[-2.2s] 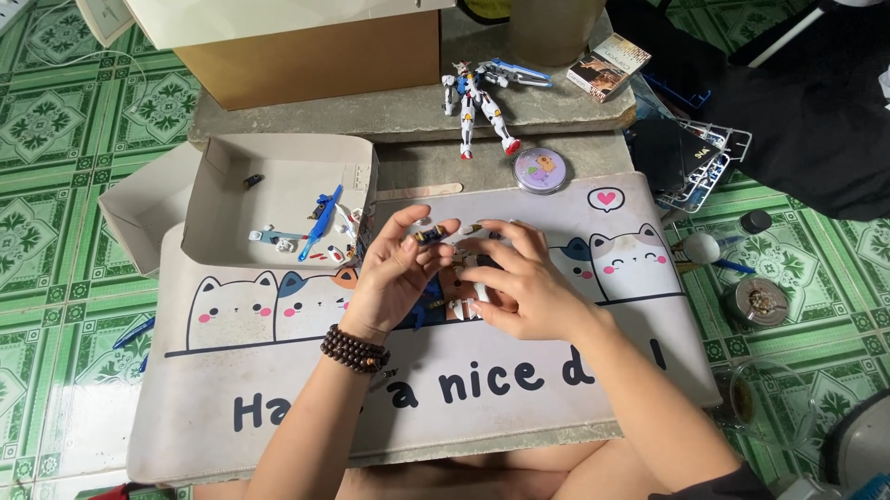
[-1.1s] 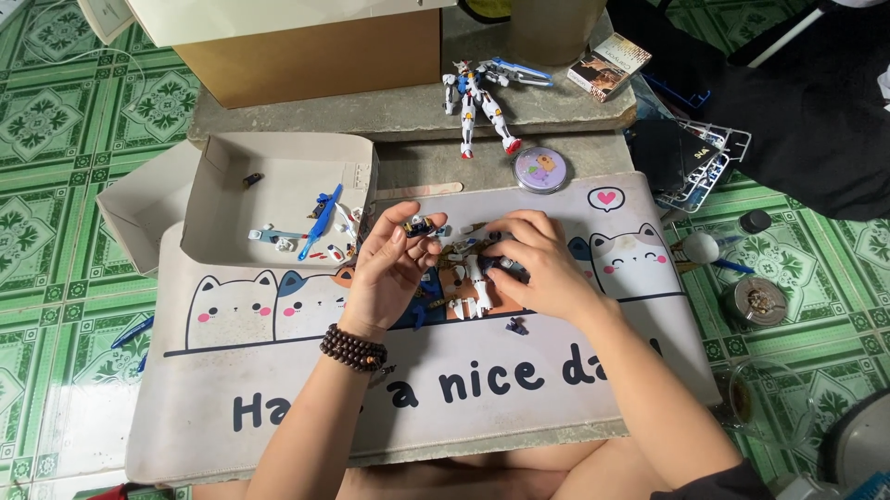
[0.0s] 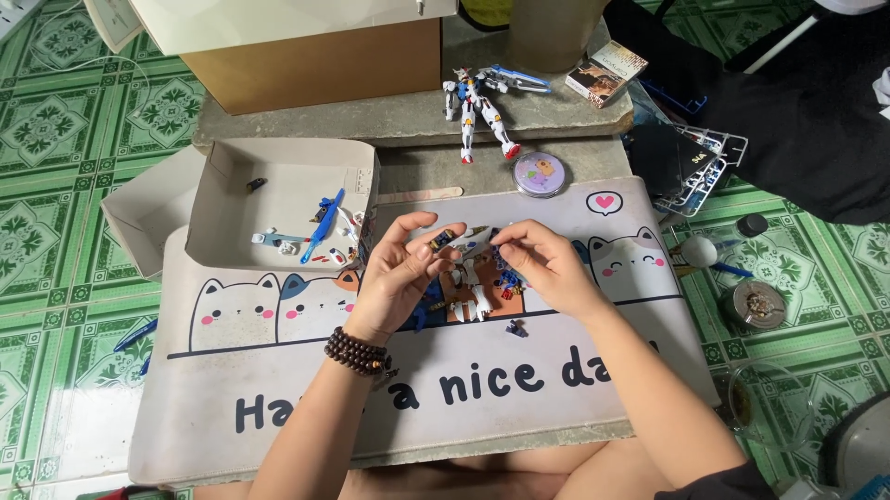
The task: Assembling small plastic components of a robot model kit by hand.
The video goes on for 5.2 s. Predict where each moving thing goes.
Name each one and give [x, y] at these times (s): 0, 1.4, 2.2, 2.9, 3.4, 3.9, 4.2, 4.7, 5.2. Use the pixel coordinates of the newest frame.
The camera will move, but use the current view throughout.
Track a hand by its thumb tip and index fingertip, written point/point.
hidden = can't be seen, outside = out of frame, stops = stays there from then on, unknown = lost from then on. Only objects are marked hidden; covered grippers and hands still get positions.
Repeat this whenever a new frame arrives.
dark blue model torso section: [441, 240] [473, 258] [477, 260] [480, 264] [479, 265] [481, 256] [484, 273] [471, 269] [478, 263]
small blue armor piece: [495, 235] [488, 258] hidden hidden hidden hidden hidden hidden hidden
left hand: [425, 247]/[430, 215] [468, 276]/[460, 229] [477, 278]/[466, 234] [480, 282]/[470, 223] [479, 281]/[475, 232] [490, 283]/[476, 245] [497, 288]/[493, 252] [486, 283]/[477, 256] [486, 280]/[475, 250]
right hand: [502, 248]/[495, 244] [491, 276]/[485, 243] [482, 276]/[481, 248] [483, 272]/[481, 255] [479, 276]/[482, 253] [490, 262]/[483, 239] [500, 269]/[481, 255] [480, 266]/[477, 243] [495, 258]/[483, 247]

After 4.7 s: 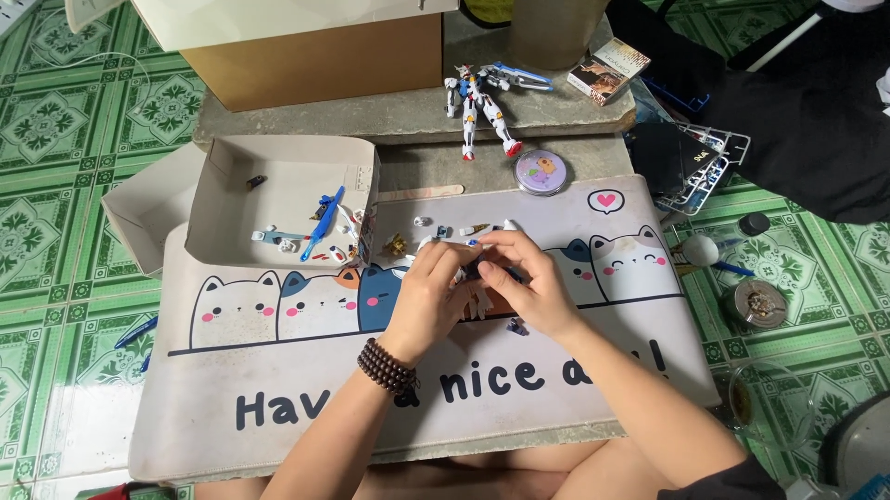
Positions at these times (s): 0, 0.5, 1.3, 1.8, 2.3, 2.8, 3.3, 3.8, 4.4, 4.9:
dark blue model torso section: [473, 268] [480, 261] [477, 278] [486, 283] [470, 264] [465, 273] [474, 260] [480, 269] [508, 221] [506, 230]
left hand: [488, 282]/[479, 255] [488, 279]/[477, 249] [465, 277]/[474, 273] [470, 275]/[477, 292] [452, 244]/[454, 289] [445, 240]/[451, 295] [485, 280]/[465, 273] [483, 289]/[468, 273] [482, 280]/[481, 272] [512, 305]/[506, 293]
right hand: [482, 265]/[479, 242] [497, 256]/[484, 246] [481, 281]/[478, 265] [503, 267]/[477, 289] [511, 259]/[479, 273] [474, 282]/[468, 263] [479, 273]/[483, 258] [492, 268]/[476, 254] [525, 221]/[514, 207] [521, 222]/[507, 209]

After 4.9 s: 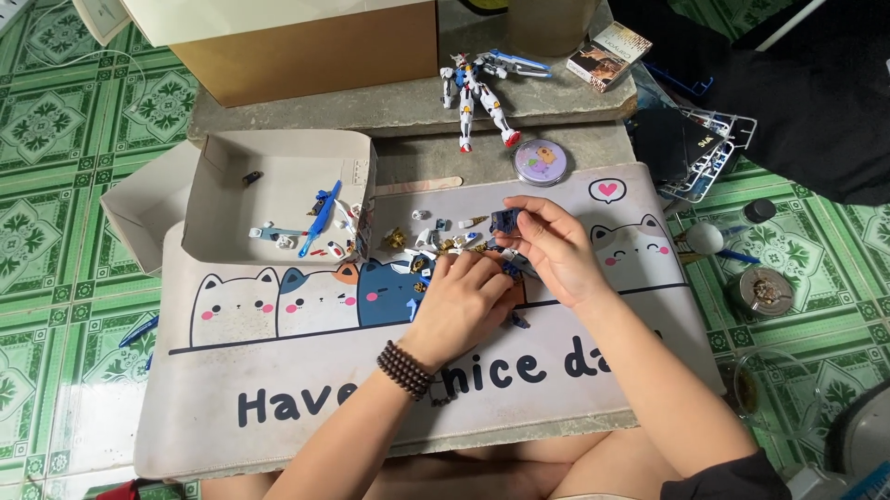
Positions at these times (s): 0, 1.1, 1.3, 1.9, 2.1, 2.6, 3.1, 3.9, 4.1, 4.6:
dark blue model torso section: [505, 221] [490, 241] [498, 227] [491, 231] [477, 243] stops
tiny red plastic piece: hidden [499, 343] hidden hidden hidden hidden hidden [481, 260] stops
left hand: [512, 296]/[506, 285] [472, 250]/[473, 249] [496, 329]/[493, 322] [492, 283]/[485, 278] [477, 259]/[465, 254] [473, 258]/[470, 243] [465, 255]/[458, 242] [483, 262]/[465, 225] [482, 262]/[466, 227] [484, 268]/[476, 258]
right hand: [520, 212]/[506, 199] [497, 230]/[491, 222] [507, 224]/[505, 213] [502, 234]/[496, 218] [490, 244]/[479, 224] [490, 244]/[484, 233] [487, 243]/[476, 230] [488, 250]/[480, 231] stops

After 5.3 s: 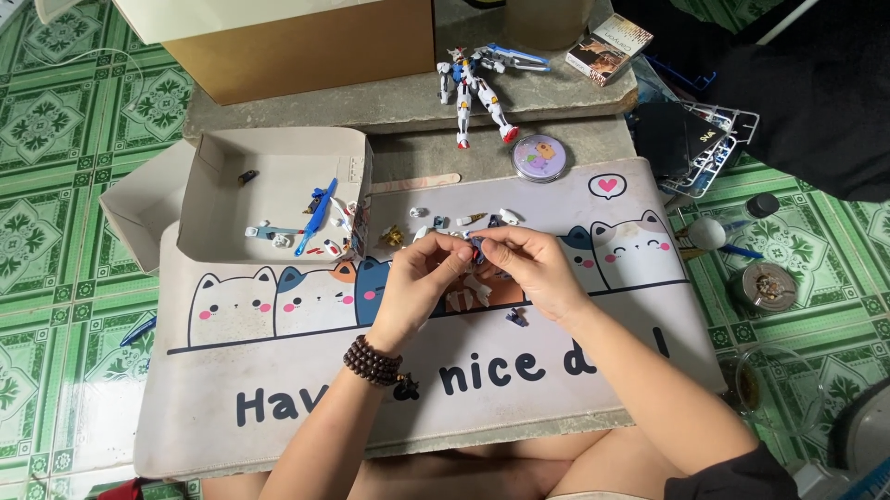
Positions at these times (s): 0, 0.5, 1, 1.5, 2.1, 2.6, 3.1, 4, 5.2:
left hand: [473, 252]/[472, 252] [471, 252]/[470, 258] [475, 256]/[470, 263] [477, 257]/[472, 261] [478, 261]/[473, 265] [474, 260]/[471, 262] [474, 257]/[473, 263] [482, 264]/[476, 264] [481, 273]/[479, 239]
right hand: [486, 241]/[475, 236] [486, 244]/[477, 236] [483, 249]/[476, 238] [485, 250]/[476, 238] [483, 254]/[473, 241] [482, 255]/[472, 241] [488, 252]/[472, 240] [483, 260]/[474, 237] [481, 276]/[471, 249]

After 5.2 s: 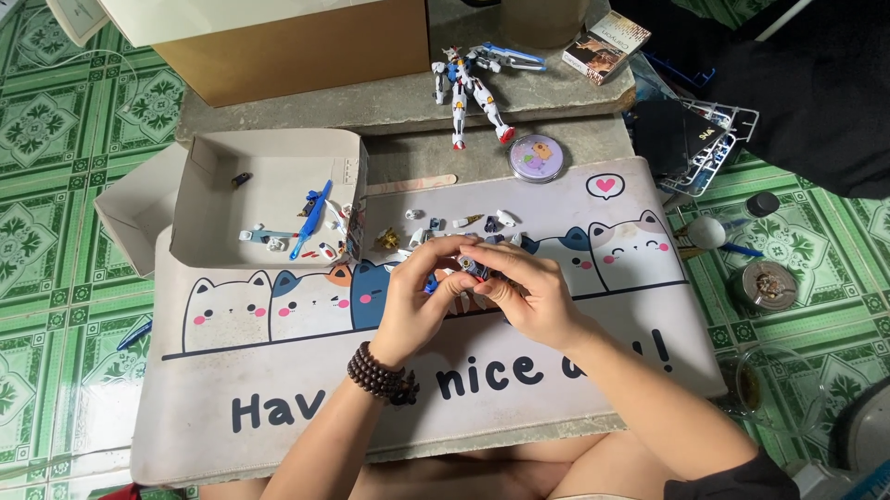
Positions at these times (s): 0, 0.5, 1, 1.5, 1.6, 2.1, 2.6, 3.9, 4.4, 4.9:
left hand: [476, 276]/[474, 242] [477, 275]/[471, 241] [467, 263]/[473, 238] [483, 267]/[475, 232] [483, 268]/[474, 235] [488, 275]/[472, 241] [485, 278]/[470, 247] [479, 276]/[474, 256] [488, 278]/[478, 243] [474, 272]/[460, 259]
right hand: [477, 279]/[466, 252] [477, 278]/[467, 249] [491, 263]/[470, 235] [496, 245]/[463, 237] [495, 245]/[462, 244] [492, 249]/[466, 254] [491, 257]/[469, 251] [492, 260]/[468, 242] [492, 259]/[485, 239] [482, 265]/[476, 245]

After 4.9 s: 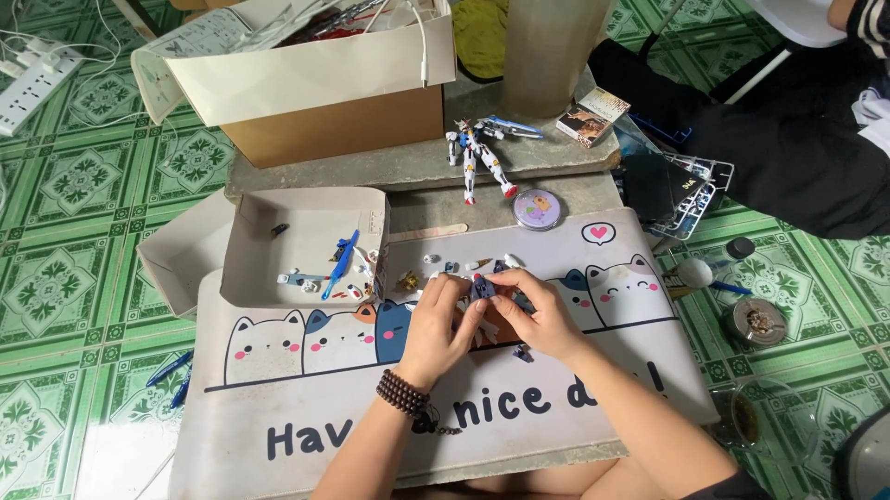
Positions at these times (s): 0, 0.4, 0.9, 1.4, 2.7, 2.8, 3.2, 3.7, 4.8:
left hand: [486, 302]/[473, 292] [490, 304]/[475, 297] [491, 309]/[475, 303] [441, 276]/[447, 265] [446, 281]/[453, 273] [447, 279]/[454, 273] [454, 275]/[456, 267] [471, 281]/[478, 272] [463, 282]/[466, 273]
right hand: [493, 297]/[487, 279] [497, 299]/[484, 280] [490, 302]/[479, 289] [501, 279]/[486, 268] [502, 285]/[491, 271] [502, 285]/[492, 272] [502, 284]/[490, 269] [494, 288]/[481, 275] [494, 289]/[491, 287]

